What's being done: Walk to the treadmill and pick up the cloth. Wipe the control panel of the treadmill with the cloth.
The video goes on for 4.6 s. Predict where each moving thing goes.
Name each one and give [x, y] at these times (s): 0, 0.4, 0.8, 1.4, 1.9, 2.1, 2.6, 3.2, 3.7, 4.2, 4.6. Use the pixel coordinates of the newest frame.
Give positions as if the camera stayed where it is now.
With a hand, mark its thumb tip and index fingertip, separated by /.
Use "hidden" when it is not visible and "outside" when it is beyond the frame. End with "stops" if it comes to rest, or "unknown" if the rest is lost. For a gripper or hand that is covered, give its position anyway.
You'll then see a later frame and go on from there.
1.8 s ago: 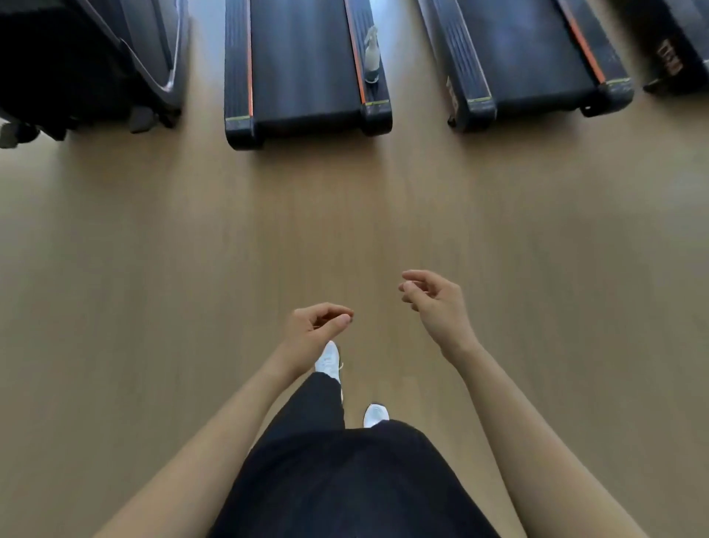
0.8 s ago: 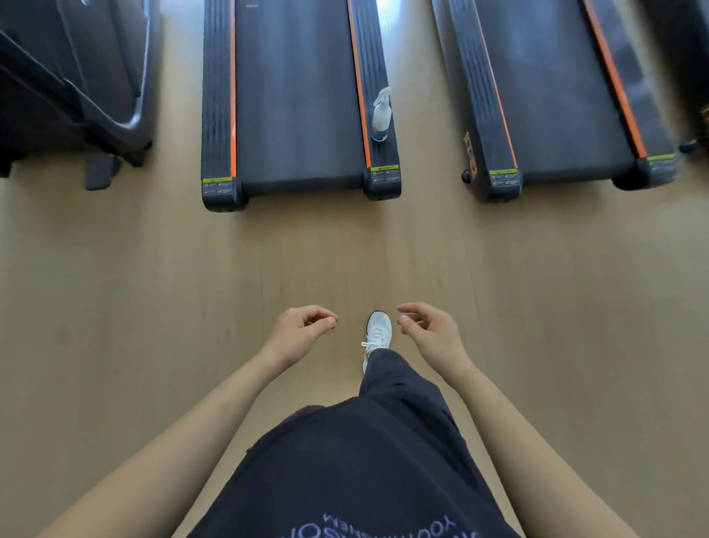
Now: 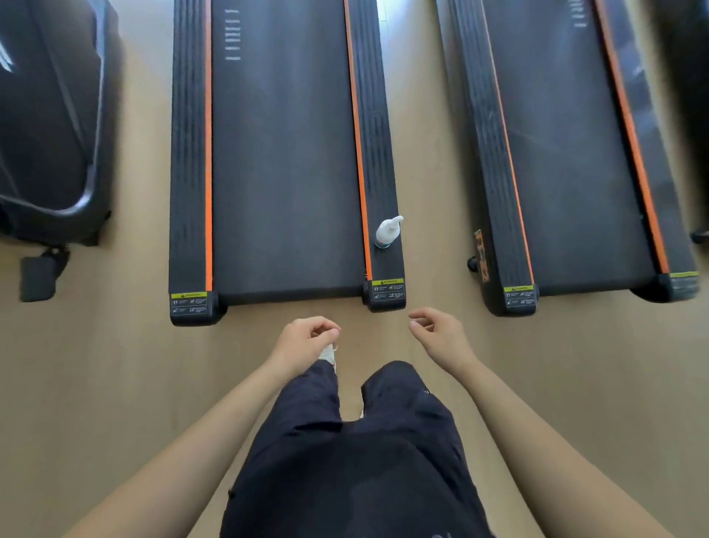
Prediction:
left hand: [335, 333]/[341, 336] [351, 213]/[354, 219] [347, 111]/[353, 113] outside outside outside outside outside outside outside outside
right hand: [414, 323]/[409, 318] [408, 217]/[405, 217] [391, 138]/[388, 141] outside outside outside outside outside outside outside outside

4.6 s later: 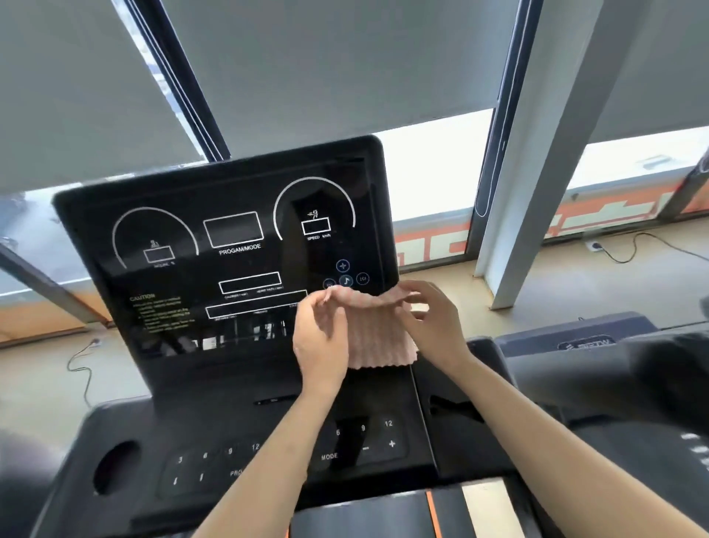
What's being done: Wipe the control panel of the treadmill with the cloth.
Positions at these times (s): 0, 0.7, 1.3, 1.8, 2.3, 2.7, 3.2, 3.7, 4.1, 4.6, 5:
pink striped cloth: [374, 327] [355, 294] [337, 202] [324, 177] [302, 205] [320, 308] [307, 301] [249, 209] [242, 222] [256, 321] [211, 273]
left hand: [339, 310]/[329, 291] [410, 307]/[379, 255] [389, 222]/[363, 160] [356, 181]/[322, 136] [345, 183]/[319, 132] [359, 302]/[315, 261] [344, 290]/[287, 254] [286, 189]/[233, 145] [276, 194]/[224, 156] [282, 301]/[224, 287] [238, 250]/[176, 223]
right hand: [402, 308]/[397, 288] [414, 298]/[403, 283] [400, 297]/[399, 264] [400, 292]/[397, 263] [383, 177]/[384, 136] [379, 198]/[388, 157] [378, 200]/[388, 163] [377, 196]/[387, 157] [301, 160]/[299, 145] [258, 191]/[243, 159] [257, 191]/[243, 155]

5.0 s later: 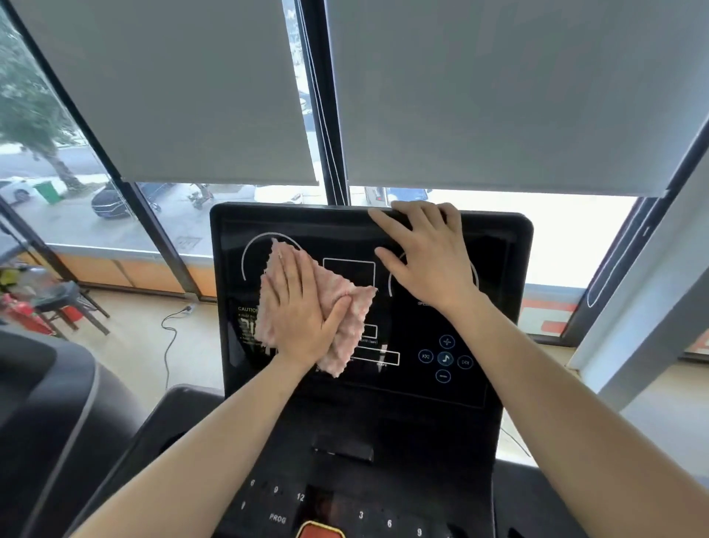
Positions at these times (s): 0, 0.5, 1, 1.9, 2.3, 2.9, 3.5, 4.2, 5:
pink striped cloth: [314, 307] [285, 257] [264, 313] [248, 288] [242, 361] [232, 434] [240, 408] [351, 437] [475, 514]
left hand: [344, 293]/[298, 253] [321, 249]/[293, 198] [299, 309]/[276, 265] [263, 275]/[230, 239] [241, 341]/[230, 323] [219, 413]/[224, 387] [211, 476]/[208, 438] [239, 499]/[213, 455] [246, 521]/[214, 459]
right hand: [384, 245]/[380, 208] [351, 276]/[359, 225] [342, 293]/[356, 247] [319, 402]/[328, 364] [326, 442]/[332, 402] [246, 464]/[247, 418] [235, 421]/[228, 386] [347, 456]/[342, 415] outside/[490, 497]

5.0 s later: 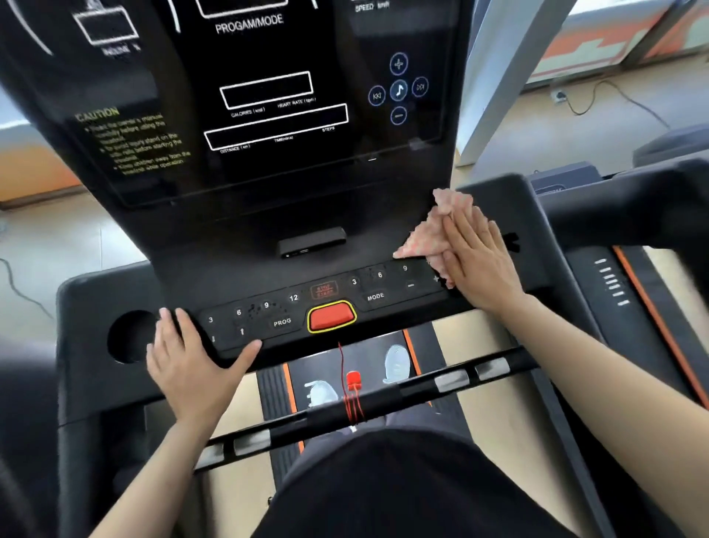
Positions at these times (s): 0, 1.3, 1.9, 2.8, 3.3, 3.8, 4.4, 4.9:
pink striped cloth: [443, 235] [316, 289] [200, 333] [212, 335] [343, 297] [447, 271] [552, 372] outside
left hand: [256, 338]/[181, 317] [241, 355]/[180, 317] [158, 409]/[140, 380] [241, 338]/[214, 304] [370, 322]/[356, 281] [470, 298]/[467, 257] [555, 357]/[575, 381] outside
right hand: [449, 250]/[450, 219] [287, 315]/[291, 281] [187, 377]/[165, 348] [411, 364]/[430, 353] [434, 377]/[438, 374] [498, 376]/[499, 350] [537, 419]/[545, 397] outside

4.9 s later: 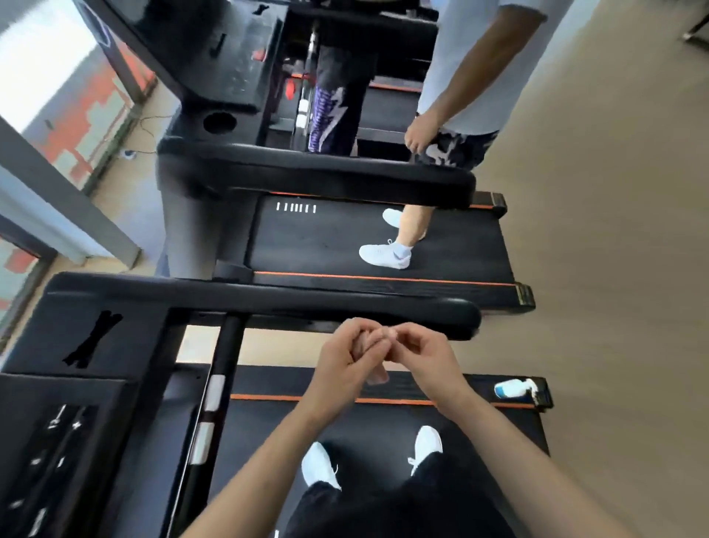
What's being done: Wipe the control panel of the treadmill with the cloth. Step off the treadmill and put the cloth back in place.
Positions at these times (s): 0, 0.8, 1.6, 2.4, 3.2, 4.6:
pink striped cloth: [373, 354] [580, 380] [684, 331] outside [680, 266] [562, 379]
left hand: [386, 342]/[384, 338] [580, 366]/[573, 382] [652, 323]/[651, 324] outside [674, 269]/[668, 270] [576, 396]/[573, 397]
right hand: [384, 342]/[380, 339] [612, 353]/[612, 358] [707, 331]/[704, 330] outside [698, 282]/[701, 280] [565, 354]/[565, 356]

